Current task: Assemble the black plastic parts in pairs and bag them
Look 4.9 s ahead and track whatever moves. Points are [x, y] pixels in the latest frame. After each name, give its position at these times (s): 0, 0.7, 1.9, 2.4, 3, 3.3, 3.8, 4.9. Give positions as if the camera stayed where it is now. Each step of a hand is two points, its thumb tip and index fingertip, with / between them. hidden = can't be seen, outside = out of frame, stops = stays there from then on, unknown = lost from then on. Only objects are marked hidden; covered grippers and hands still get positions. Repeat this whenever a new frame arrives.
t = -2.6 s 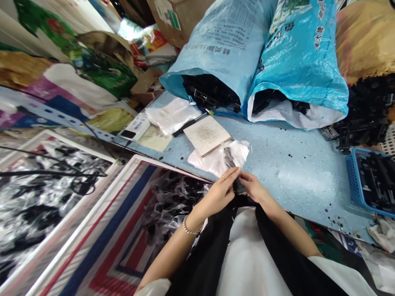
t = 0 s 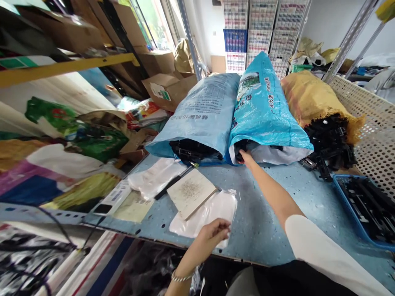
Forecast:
black plastic part pair: [239, 155] [260, 217] [261, 223] [280, 222] stops
black plastic part pair: hidden hidden hidden [277, 174] [266, 218] [255, 208] [258, 209] [259, 217]
left hand: [229, 231]/[229, 228] [268, 215]/[265, 211] [260, 215]/[254, 201] [258, 201]/[256, 193] [269, 207]/[265, 203] [253, 194]/[255, 202] [259, 204]/[253, 190] [258, 209]/[254, 195]
right hand: [239, 149]/[242, 151] [269, 203]/[268, 198] [272, 139]/[272, 142] [286, 179]/[283, 180] [268, 196]/[268, 203] [259, 232]/[263, 228] [261, 208]/[262, 211] [261, 204]/[266, 207]

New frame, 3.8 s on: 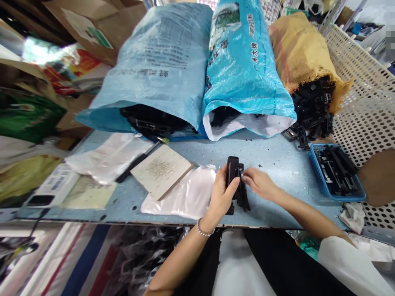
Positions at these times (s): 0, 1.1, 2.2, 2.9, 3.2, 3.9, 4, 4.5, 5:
black plastic part pair: [232, 184] [232, 193] [253, 192] stops
black plastic part pair: hidden hidden hidden [242, 180] [239, 193] [226, 184] [232, 190] [235, 179] hidden
black plastic part pair: hidden hidden hidden hidden hidden hidden [292, 133] [288, 146] [246, 189]
left hand: [237, 177]/[231, 163] [235, 182]/[232, 168] [234, 180]/[229, 170] [239, 165]/[245, 164] [245, 181]/[243, 174] [224, 176]/[224, 170] [227, 180]/[224, 170] [250, 180]/[248, 166] [250, 180]/[245, 171]

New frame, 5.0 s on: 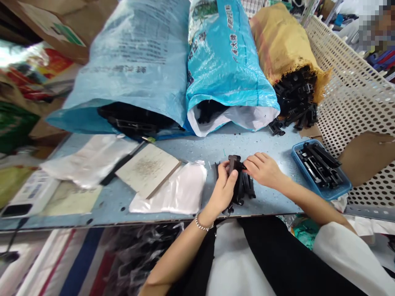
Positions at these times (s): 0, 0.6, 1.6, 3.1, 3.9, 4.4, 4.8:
black plastic part pair: [233, 179] [226, 176] [215, 195] [211, 181] [219, 183] [218, 179] [218, 179]
black plastic part pair: hidden hidden hidden hidden [283, 121] [244, 165] [226, 179]
right hand: [243, 170]/[245, 167] [231, 176]/[240, 175] [230, 184]/[237, 175] [218, 205]/[226, 203] [287, 119]/[286, 124] [256, 182]/[252, 178] [240, 172]/[238, 166]

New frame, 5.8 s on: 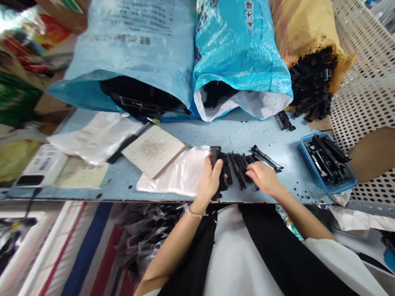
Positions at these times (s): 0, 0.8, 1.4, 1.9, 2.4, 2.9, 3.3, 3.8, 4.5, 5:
black plastic part pair: [226, 169] [226, 169] [226, 169] [226, 169] [226, 169] [230, 167] [231, 165] [215, 161] [196, 153] [200, 182]
black plastic part pair: [217, 169] [224, 170] [207, 151] [201, 150] [199, 175] [117, 250] hidden hidden hidden hidden
clear plastic bag: hidden [185, 171] [184, 174] [180, 174] [186, 170] [126, 245] hidden hidden hidden hidden
clear plastic bag: hidden hidden hidden hidden hidden [182, 174] [184, 170] [186, 172] [183, 174] [191, 167]
right hand: [247, 172]/[249, 170] [226, 187]/[227, 179] [211, 165]/[210, 168] [205, 163]/[205, 166] [208, 183]/[204, 194] [230, 175]/[234, 171] [234, 170]/[240, 166] [221, 175]/[222, 172] [202, 166]/[204, 164] [208, 187]/[206, 188]

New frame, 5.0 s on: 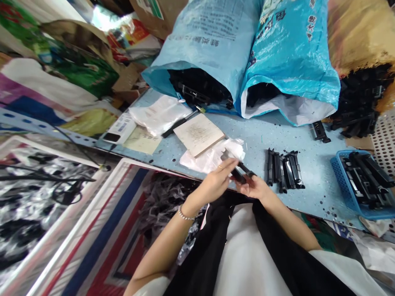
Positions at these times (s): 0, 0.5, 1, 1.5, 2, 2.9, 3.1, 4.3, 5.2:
black plastic part pair: [284, 173] [284, 173] [284, 173] [284, 173] [284, 173] [276, 173] [273, 169] [240, 170] [233, 172]
black plastic part pair: [273, 168] [274, 168] [263, 159] [243, 148] [243, 181] hidden hidden hidden hidden
black plastic part pair: [238, 169] [181, 197] hidden hidden hidden hidden hidden hidden hidden
clear plastic bag: [229, 155] [185, 198] hidden hidden hidden hidden hidden hidden hidden
clear plastic bag: hidden hidden hidden hidden hidden [219, 155] [221, 158] [227, 158] [228, 164]
left hand: [227, 175]/[240, 161] [177, 198]/[184, 187] [231, 166]/[229, 169] [225, 165]/[220, 168] [217, 170]/[228, 153] [229, 169]/[228, 168] [230, 162]/[227, 165] [227, 180]/[241, 162] [230, 200]/[248, 190]
right hand: [241, 176]/[237, 177] [276, 173]/[279, 169] [263, 169]/[261, 164] [243, 157]/[244, 156] [248, 183]/[240, 189] [282, 181]/[285, 175] [274, 177]/[273, 174] [237, 175]/[236, 177] [237, 192]/[232, 179]

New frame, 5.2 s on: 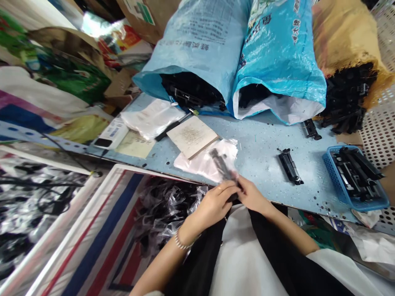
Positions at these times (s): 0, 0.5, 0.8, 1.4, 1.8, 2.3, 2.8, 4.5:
black plastic part pair: [290, 167] [277, 159] [268, 160] [238, 146] [237, 176] [213, 167] hidden hidden
black plastic part pair: [311, 129] [311, 129] [311, 129] [311, 129] [311, 129] [311, 129] [311, 129] [247, 178]
left hand: [224, 199]/[241, 188] [214, 176]/[215, 174] [225, 164]/[223, 168] [219, 164]/[220, 165] [210, 167]/[218, 152] [212, 196]/[225, 186] [212, 200]/[216, 195] [256, 158]/[255, 170]
right hand: [231, 190]/[226, 179] [275, 164]/[268, 156] [271, 168]/[271, 169] [239, 153]/[239, 157] [241, 179]/[238, 185] [226, 192]/[221, 185] [271, 157]/[267, 155] [261, 171]/[270, 172]

